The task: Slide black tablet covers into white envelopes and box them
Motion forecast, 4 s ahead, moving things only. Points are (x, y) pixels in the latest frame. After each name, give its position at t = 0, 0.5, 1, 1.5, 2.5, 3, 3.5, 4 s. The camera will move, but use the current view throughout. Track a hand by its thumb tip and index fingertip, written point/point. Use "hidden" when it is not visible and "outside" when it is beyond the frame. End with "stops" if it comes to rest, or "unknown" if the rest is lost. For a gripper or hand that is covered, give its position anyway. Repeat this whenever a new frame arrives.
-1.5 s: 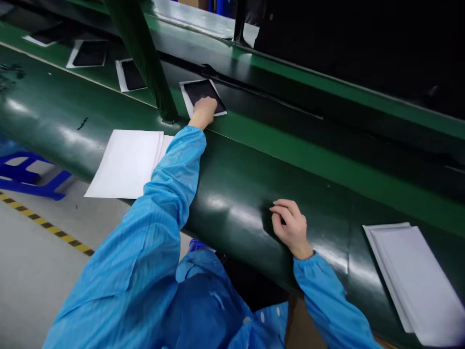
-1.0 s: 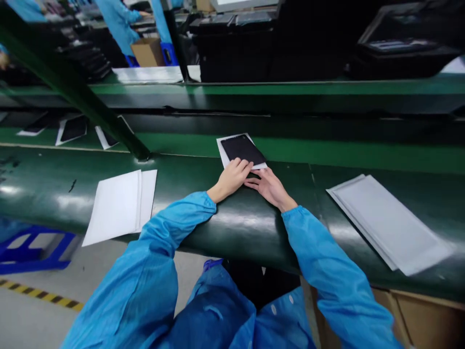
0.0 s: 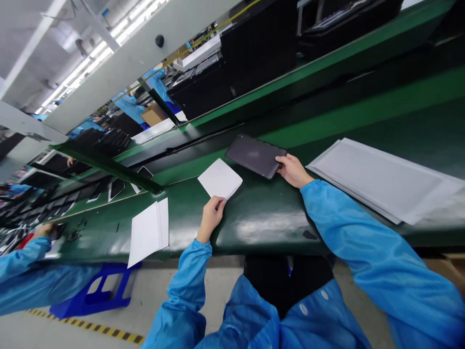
black tablet cover: (256, 155) (251, 154) (252, 168) (249, 179) (254, 188) hidden hidden hidden
white envelope: (219, 180) (210, 192) (207, 190) (202, 188) (226, 189) (234, 193) (247, 183) (266, 178)
left hand: (223, 201)/(225, 203) (226, 197)/(224, 202) (224, 190)/(222, 195) (219, 185)/(219, 190) (248, 197)/(245, 204) (247, 195)/(245, 200) (229, 182)/(219, 173) (243, 173)/(233, 172)
right hand: (272, 158)/(275, 155) (270, 157)/(271, 155) (266, 163)/(268, 161) (260, 171)/(261, 170) (241, 198)/(248, 185) (256, 178)/(256, 178) (269, 164)/(269, 164) unknown

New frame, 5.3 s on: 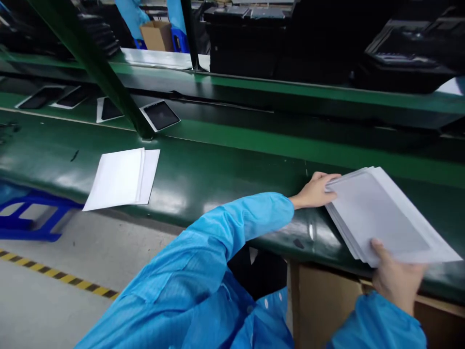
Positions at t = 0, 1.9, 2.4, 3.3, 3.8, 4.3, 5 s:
black tablet cover: (161, 115) (176, 115) (183, 115) (266, 156) (302, 158) (302, 159) (299, 162)
white envelope: (150, 118) (161, 117) (166, 115) (246, 152) (250, 161) (244, 157) (225, 163)
left hand: (337, 196)/(343, 178) (187, 131)/(186, 127) (192, 130)/(195, 131) (243, 172)/(247, 174) (234, 176)/(232, 181) (231, 172)/(228, 175) (204, 150)/(200, 143)
right hand: (364, 238)/(399, 239) (295, 202)/(297, 196) (244, 175)/(244, 175) (257, 161)/(263, 158) (299, 163)/(302, 155) (298, 165)/(300, 155) (296, 165)/(296, 156)

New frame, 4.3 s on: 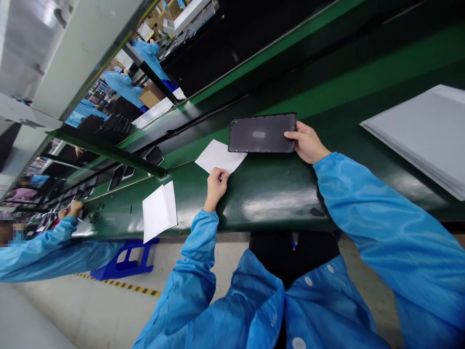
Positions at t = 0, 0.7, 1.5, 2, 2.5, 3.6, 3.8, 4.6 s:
black tablet cover: (262, 134) (258, 139) (262, 129) (259, 135) (261, 140) (259, 156) (261, 154) hidden
white envelope: (220, 158) (222, 167) (211, 161) (213, 173) (211, 176) (228, 161) (235, 162) (259, 148)
black tablet cover: (153, 157) (153, 157) (153, 157) (153, 157) (153, 157) (153, 157) (153, 157) (171, 148)
left hand: (227, 173)/(227, 177) (202, 165)/(198, 161) (222, 185)/(220, 188) (226, 180)/(226, 185) (228, 177)/(227, 178) (247, 162)/(245, 166) (255, 157)/(252, 160) (172, 167)/(174, 158)
right hand: (280, 135)/(279, 124) (277, 137)/(275, 128) (280, 132)/(278, 123) (279, 136)/(276, 126) (278, 139)/(278, 130) (266, 157)/(262, 150) (265, 158)/(260, 154) (268, 145)/(272, 142)

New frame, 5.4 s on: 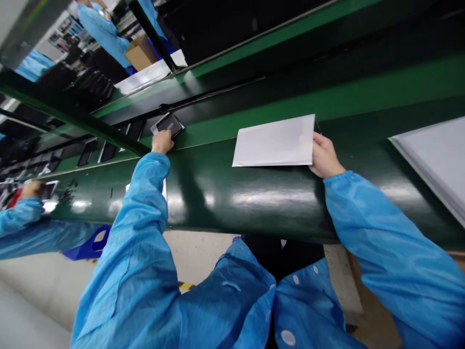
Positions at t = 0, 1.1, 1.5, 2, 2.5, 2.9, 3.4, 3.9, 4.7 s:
white envelope: (275, 142) outside stops
black tablet cover: (169, 125) (296, 207) (309, 211) (374, 243) (443, 273) (434, 274) (391, 280) (365, 294) hidden
white envelope: (157, 127) (263, 202) (271, 202) (290, 198) (312, 209) (314, 205) (305, 215) (331, 236) (323, 239)
left hand: (170, 144)/(168, 138) (283, 234)/(291, 225) (279, 238)/(279, 225) (287, 233)/(279, 229) (286, 220)/(283, 224) (285, 220)/(272, 225) (286, 212)/(276, 219) (317, 260)/(303, 257) (256, 192)/(257, 185)
right hand: (289, 139)/(292, 137) (431, 236)/(422, 234) (293, 221)/(308, 228) (372, 253)/(383, 241) (415, 283)/(422, 260) (411, 286)/(418, 267) (370, 288)/(383, 275) (319, 263)/(323, 249) (301, 252)/(302, 244)

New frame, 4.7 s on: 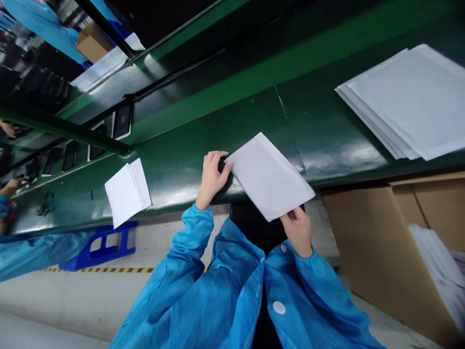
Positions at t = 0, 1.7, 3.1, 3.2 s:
white envelope: (269, 176) (448, 115) outside outside
stack of filled white envelopes: (407, 105) (439, 124) outside outside
left hand: (230, 162)/(230, 157) (390, 108)/(396, 85) outside outside
right hand: (274, 207)/(277, 202) outside outside unknown

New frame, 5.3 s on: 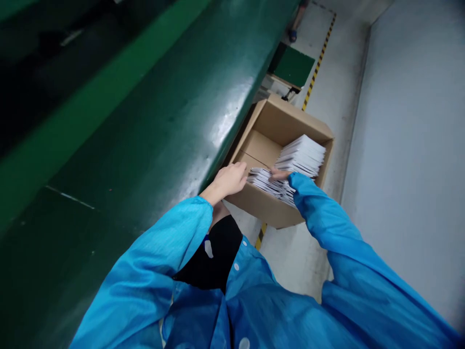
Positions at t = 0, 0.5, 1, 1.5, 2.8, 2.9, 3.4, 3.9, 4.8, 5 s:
left hand: (244, 177)/(245, 173) (186, 192)/(197, 185) outside outside unknown
right hand: (266, 179)/(265, 168) (210, 161)/(201, 151) (33, 307)/(26, 315) outside (3, 261)/(34, 237) outside/(33, 242) outside outside (11, 275)/(12, 245) (6, 274)/(7, 242)

